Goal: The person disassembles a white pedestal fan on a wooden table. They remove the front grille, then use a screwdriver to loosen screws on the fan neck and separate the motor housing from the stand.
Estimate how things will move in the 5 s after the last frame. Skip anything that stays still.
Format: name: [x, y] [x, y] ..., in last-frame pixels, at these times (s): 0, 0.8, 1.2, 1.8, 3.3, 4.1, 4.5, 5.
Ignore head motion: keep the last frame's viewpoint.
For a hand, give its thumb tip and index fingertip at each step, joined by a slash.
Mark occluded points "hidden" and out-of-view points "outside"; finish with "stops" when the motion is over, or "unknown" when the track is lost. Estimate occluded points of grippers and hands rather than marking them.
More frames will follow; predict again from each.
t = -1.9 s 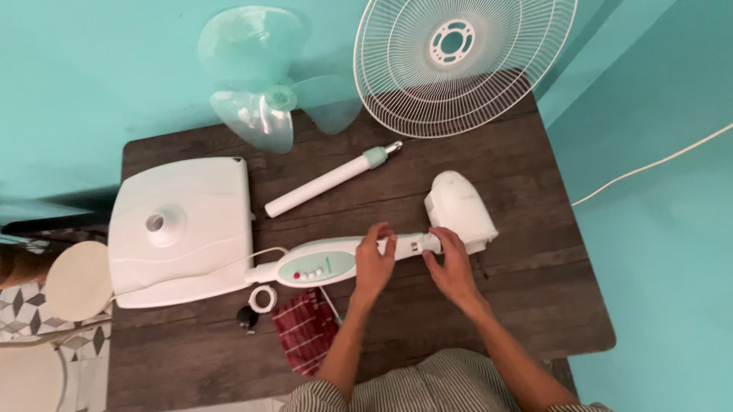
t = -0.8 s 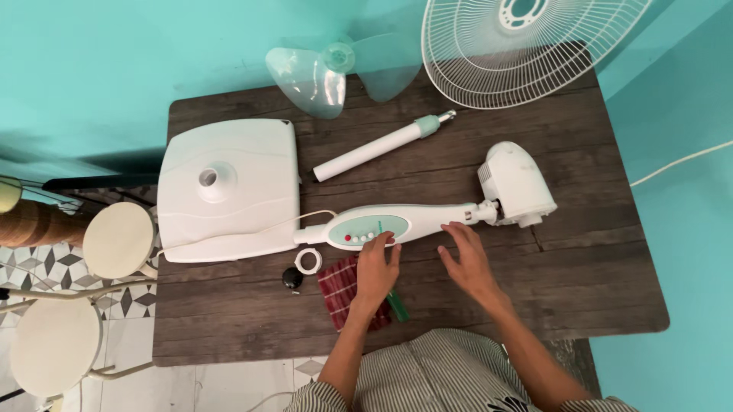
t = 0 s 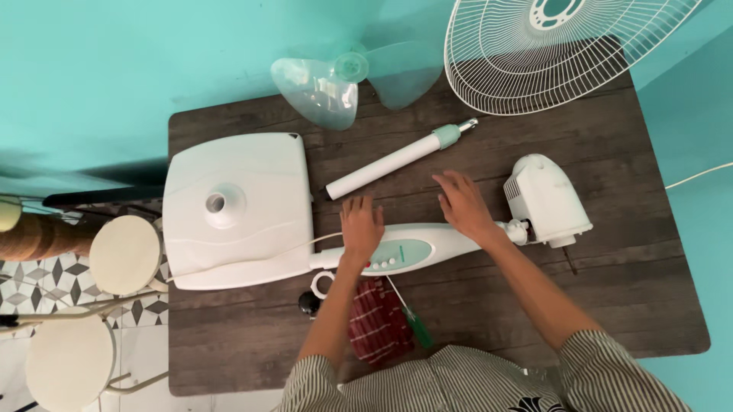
left hand: [379, 210]/[371, 196] [366, 195]/[369, 169] [365, 198]/[369, 170] [369, 195]/[370, 173] [401, 276]/[394, 256] [388, 287]/[382, 267] [392, 262]/[380, 233] [409, 256]/[391, 216]
right hand: [442, 197]/[436, 176] [450, 156]/[432, 133] [453, 155]/[436, 139] [453, 173]/[441, 148] [445, 283]/[455, 258] [453, 269]/[459, 242] [479, 236]/[488, 210] [516, 196]/[550, 164]

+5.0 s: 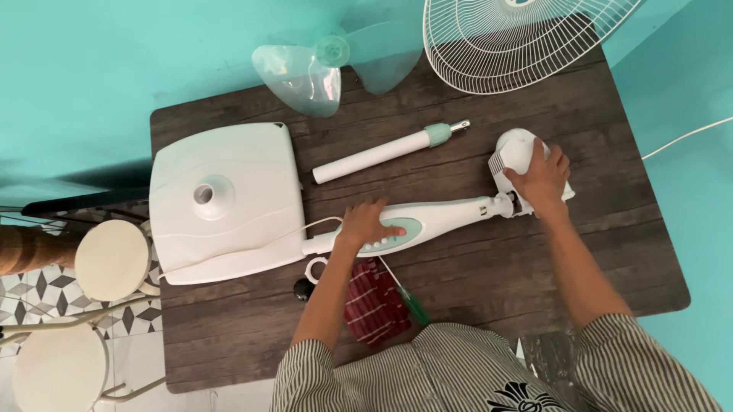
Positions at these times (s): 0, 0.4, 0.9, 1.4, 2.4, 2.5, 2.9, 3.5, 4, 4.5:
white fan neck with motor housing: [447, 215] [446, 220] [444, 218] [445, 219] [447, 194] [445, 191] [443, 181] [443, 188] [442, 199] [440, 208]
left hand: [405, 236]/[385, 200] [405, 242]/[390, 207] [404, 241]/[393, 209] [406, 239]/[396, 212] [408, 235]/[385, 191] [406, 229]/[383, 188] [397, 217]/[381, 185] [396, 222]/[384, 196] [394, 237]/[391, 205] [390, 241]/[393, 214]
right hand: [506, 172]/[537, 138] [504, 170]/[535, 145] [495, 146]/[516, 147] [501, 149]/[519, 155] [523, 132]/[547, 98] [524, 133]/[550, 96] [527, 148]/[554, 110] [528, 167]/[563, 123] [546, 179]/[575, 159] [550, 225]/[576, 200]

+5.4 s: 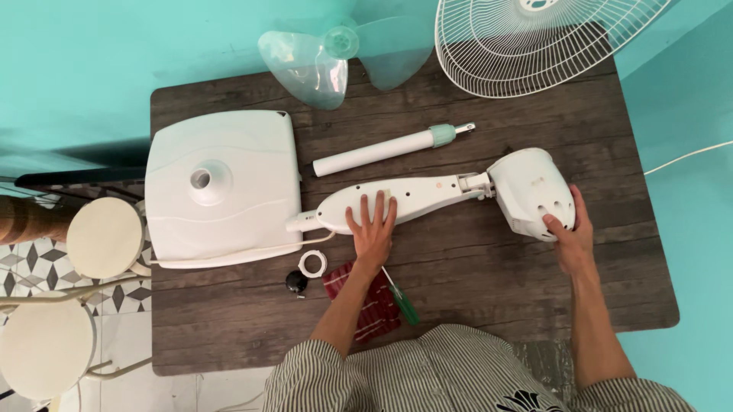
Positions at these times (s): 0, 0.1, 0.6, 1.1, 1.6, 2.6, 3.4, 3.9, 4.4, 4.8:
green-handled screwdriver: [395, 290] [395, 290] [395, 290] [395, 290] [395, 290] [395, 290] [394, 280] [404, 279] [429, 259] [438, 241]
left hand: [382, 229]/[393, 199] [379, 223]/[394, 194] [381, 227]/[392, 195] [373, 228]/[384, 198] [373, 227]/[384, 197] [376, 253]/[368, 236] [377, 297]/[368, 271] [381, 294]/[374, 267] [382, 276]/[374, 254] [387, 237]/[379, 198]
right hand: [546, 217]/[570, 188] [544, 214]/[570, 184] [540, 217]/[566, 187] [526, 231]/[561, 199] [518, 233]/[549, 194] [479, 244]/[490, 228] [400, 307]/[407, 285] [411, 305]/[417, 283] [432, 286]/[434, 272] [442, 265]/[450, 251]

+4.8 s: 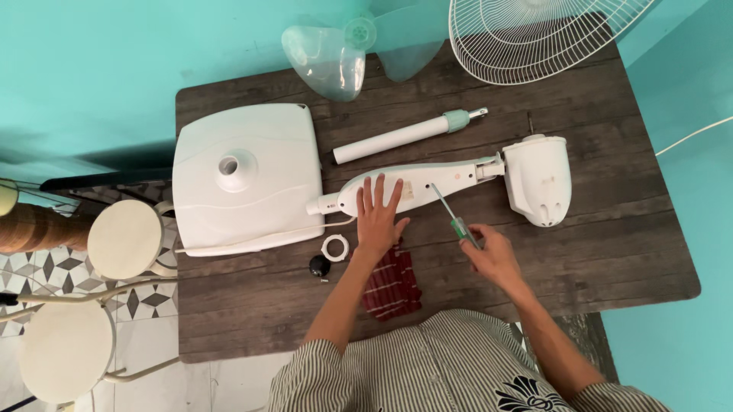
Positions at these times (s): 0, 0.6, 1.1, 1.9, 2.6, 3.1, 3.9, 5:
green-handled screwdriver: [457, 222] [465, 214] [464, 211] [451, 198] [444, 189] [442, 190] [439, 190] [447, 190]
left hand: [406, 219]/[399, 180] [380, 210]/[402, 171] [390, 224]/[402, 175] stops
right hand: [463, 243]/[469, 231] [473, 235]/[480, 217] [473, 229]/[480, 213] [454, 208]/[461, 212] [447, 188]/[461, 198] [443, 198]/[454, 199] [449, 211]/[445, 196] [442, 198]/[460, 189]

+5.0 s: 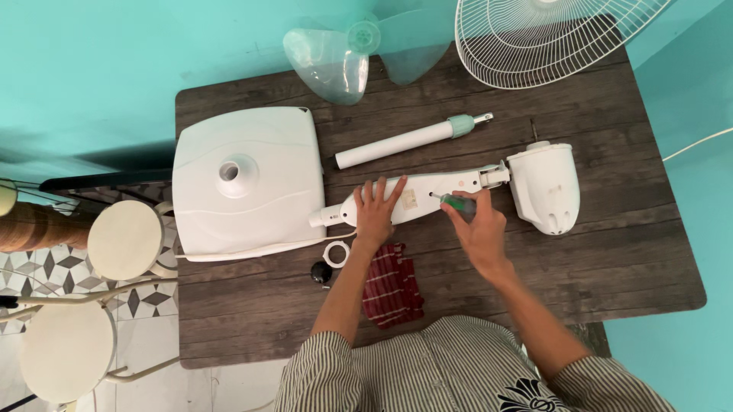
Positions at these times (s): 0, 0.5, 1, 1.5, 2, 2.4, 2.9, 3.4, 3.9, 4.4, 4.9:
right hand: [444, 206]/[463, 197] [446, 201]/[466, 200] [444, 203]/[465, 196] [451, 210]/[466, 197] [454, 219]/[452, 208] [452, 216]/[451, 194] [451, 217]/[457, 203] [459, 214]/[460, 195] [461, 220]/[470, 204] [452, 213]/[463, 201] [455, 209]/[461, 194]

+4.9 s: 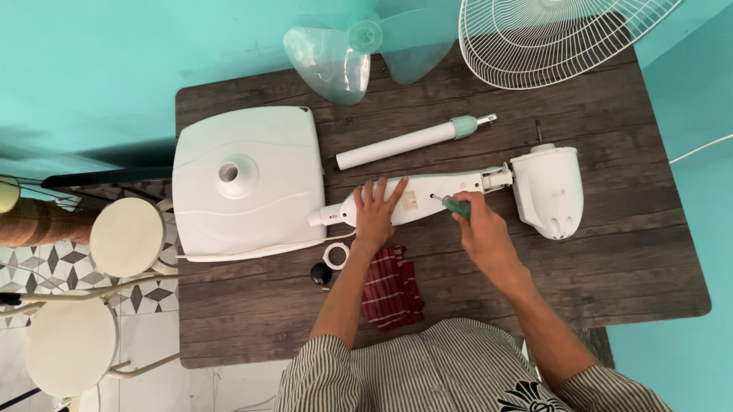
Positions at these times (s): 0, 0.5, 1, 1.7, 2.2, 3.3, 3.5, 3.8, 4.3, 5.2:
right hand: [455, 214]/[461, 199] [450, 215]/[461, 198] [454, 221]/[452, 205] [449, 218]/[459, 200] [458, 221]/[454, 203] [452, 224]/[453, 209] [455, 223]/[456, 208] [447, 218]/[453, 211] [452, 222]/[462, 206] [451, 224]/[452, 212]

